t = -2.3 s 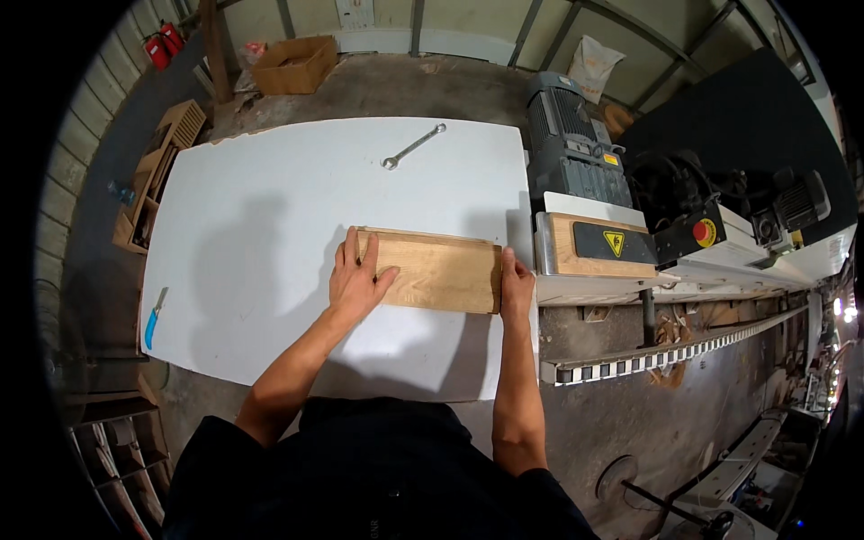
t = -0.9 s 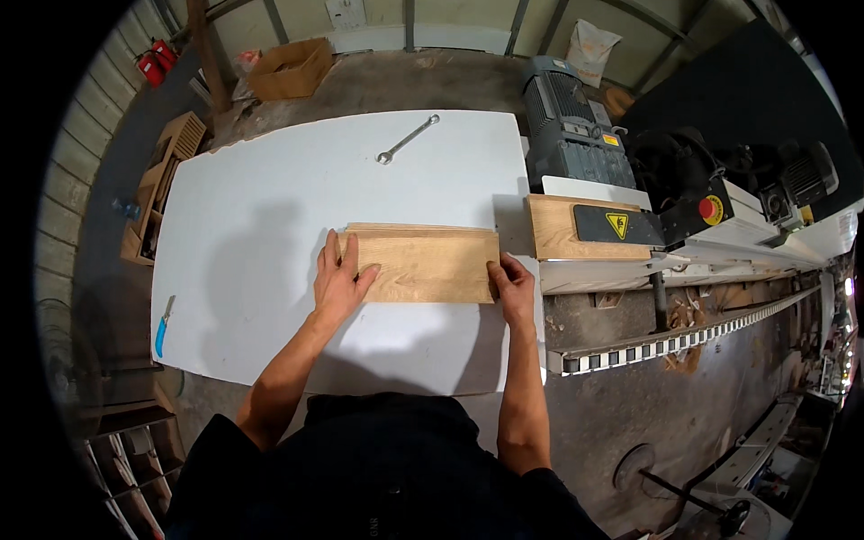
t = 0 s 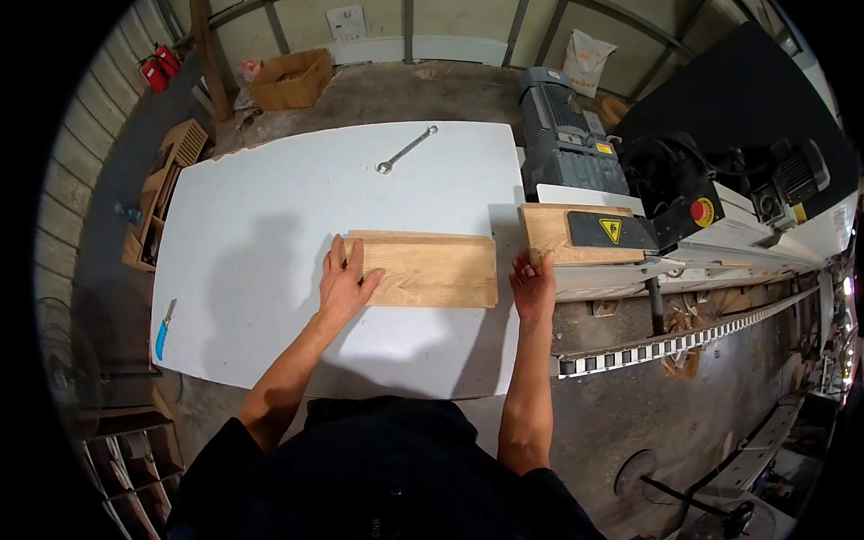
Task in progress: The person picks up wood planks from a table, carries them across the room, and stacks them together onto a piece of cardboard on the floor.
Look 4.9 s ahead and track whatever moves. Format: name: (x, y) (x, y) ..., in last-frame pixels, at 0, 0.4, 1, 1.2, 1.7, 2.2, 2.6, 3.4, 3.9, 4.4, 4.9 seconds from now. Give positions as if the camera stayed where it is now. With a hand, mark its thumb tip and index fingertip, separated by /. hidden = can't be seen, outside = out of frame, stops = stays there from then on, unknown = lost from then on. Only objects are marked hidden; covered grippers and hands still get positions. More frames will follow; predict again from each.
stack of wood planks: (424, 271) (349, 239) (349, 239) (349, 239) (349, 239) (349, 239) (386, 275) (328, 305) (314, 273) (305, 256) (276, 292)
light wood plank: (574, 234) (537, 252) (459, 289) (421, 287) (387, 286) (398, 279) (386, 284) hidden hidden hidden hidden
left hand: (377, 276)/(355, 245) (439, 281)/(431, 260) (384, 283)/(395, 269) (362, 273)/(372, 257) (340, 240)/(331, 226) (357, 271)/(352, 264) (375, 269)/(372, 264) (343, 325)/(313, 275) (345, 312)/(317, 264) (348, 311)/(318, 262) (343, 342)/(309, 289)
right hand: (538, 255)/(526, 253) (503, 276)/(497, 274) (558, 283)/(556, 278) (555, 292)/(544, 284) (465, 322)/(476, 323) (493, 279)/(508, 284) (477, 268)/(485, 273) (447, 329)/(481, 276) (450, 322)/(477, 273) (459, 322)/(492, 275) (457, 347)/(491, 297)

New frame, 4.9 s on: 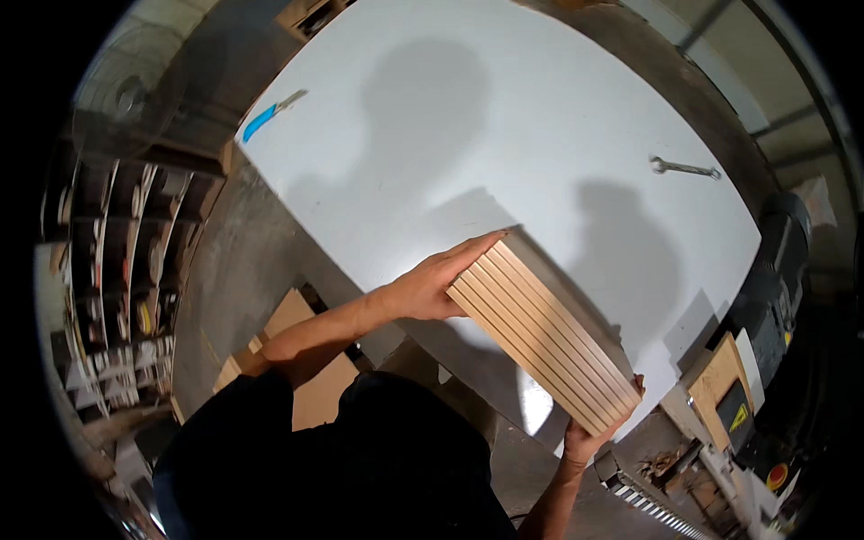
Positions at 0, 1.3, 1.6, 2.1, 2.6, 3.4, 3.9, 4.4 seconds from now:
stack of wood planks: (547, 333) (486, 371) (503, 393) (477, 421) (517, 431) (633, 383) (635, 373) (619, 367)
left hand: (485, 310)/(501, 227) (460, 320)/(480, 256) (466, 317)/(481, 252) (470, 311)/(482, 243) (468, 311)/(481, 237) (486, 284)/(498, 207) (486, 283)/(496, 208) (480, 269)/(498, 223)
right hand: (578, 407)/(636, 382) (557, 421)/(627, 407) (568, 407)/(635, 387) (565, 400)/(635, 379) (562, 393)/(631, 374) (582, 379)/(639, 354) (582, 376)/(635, 354) (573, 367)/(623, 354)

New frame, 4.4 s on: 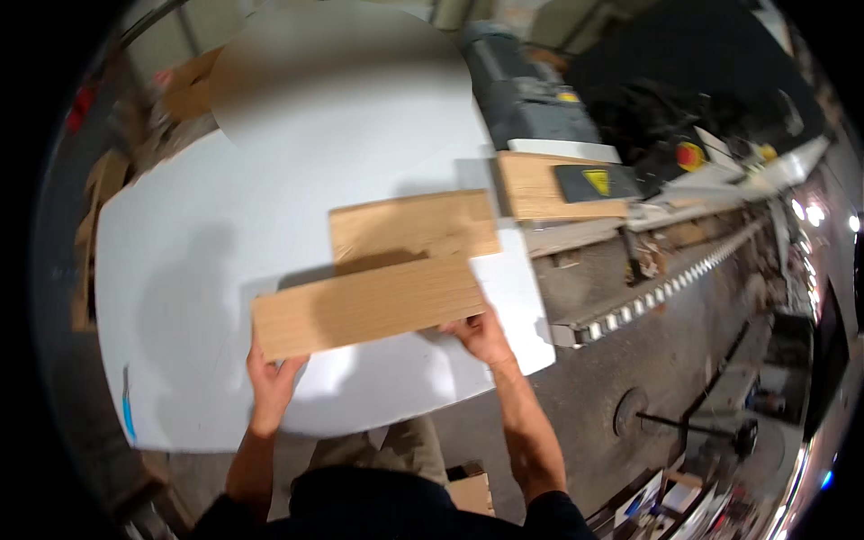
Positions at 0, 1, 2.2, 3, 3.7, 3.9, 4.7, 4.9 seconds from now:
stack of wood planks: (369, 306) outside outside outside outside outside stops
left hand: (300, 354)/(275, 316) (373, 536)/(392, 524) outside outside outside outside outside outside/(374, 536)
right hand: (435, 325)/(454, 271) outside outside outside stops

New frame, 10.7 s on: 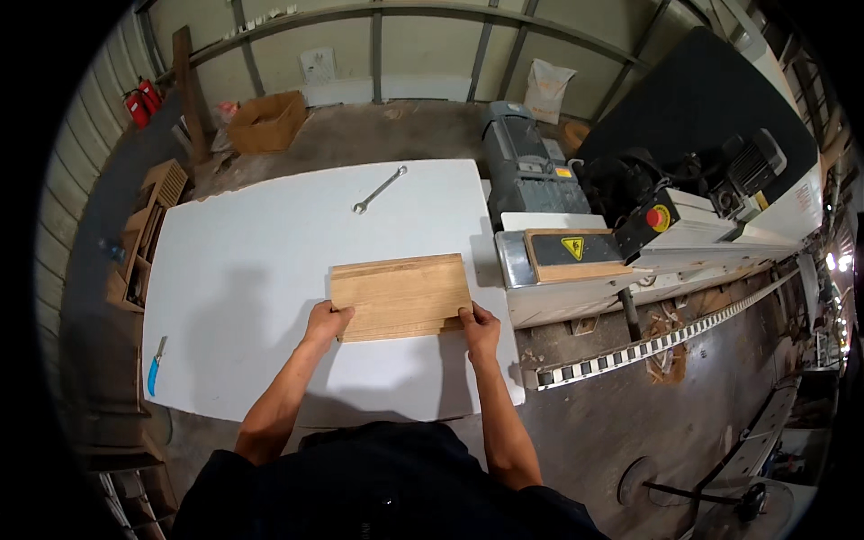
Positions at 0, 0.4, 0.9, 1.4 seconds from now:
small stack of wood planks: (401, 300) (392, 312) (372, 308) (372, 308)
light wood plank: (401, 296) (392, 310) (375, 308) hidden
light wood plank: (574, 255) (574, 255) (472, 287) (356, 310)
left hand: (353, 307)/(351, 309) (331, 324)/(314, 309) (409, 305)/(413, 301) (338, 313)/(347, 300)
right hand: (463, 310)/(467, 301) (485, 296)/(483, 295) (444, 313)/(442, 315) (480, 293)/(483, 285)

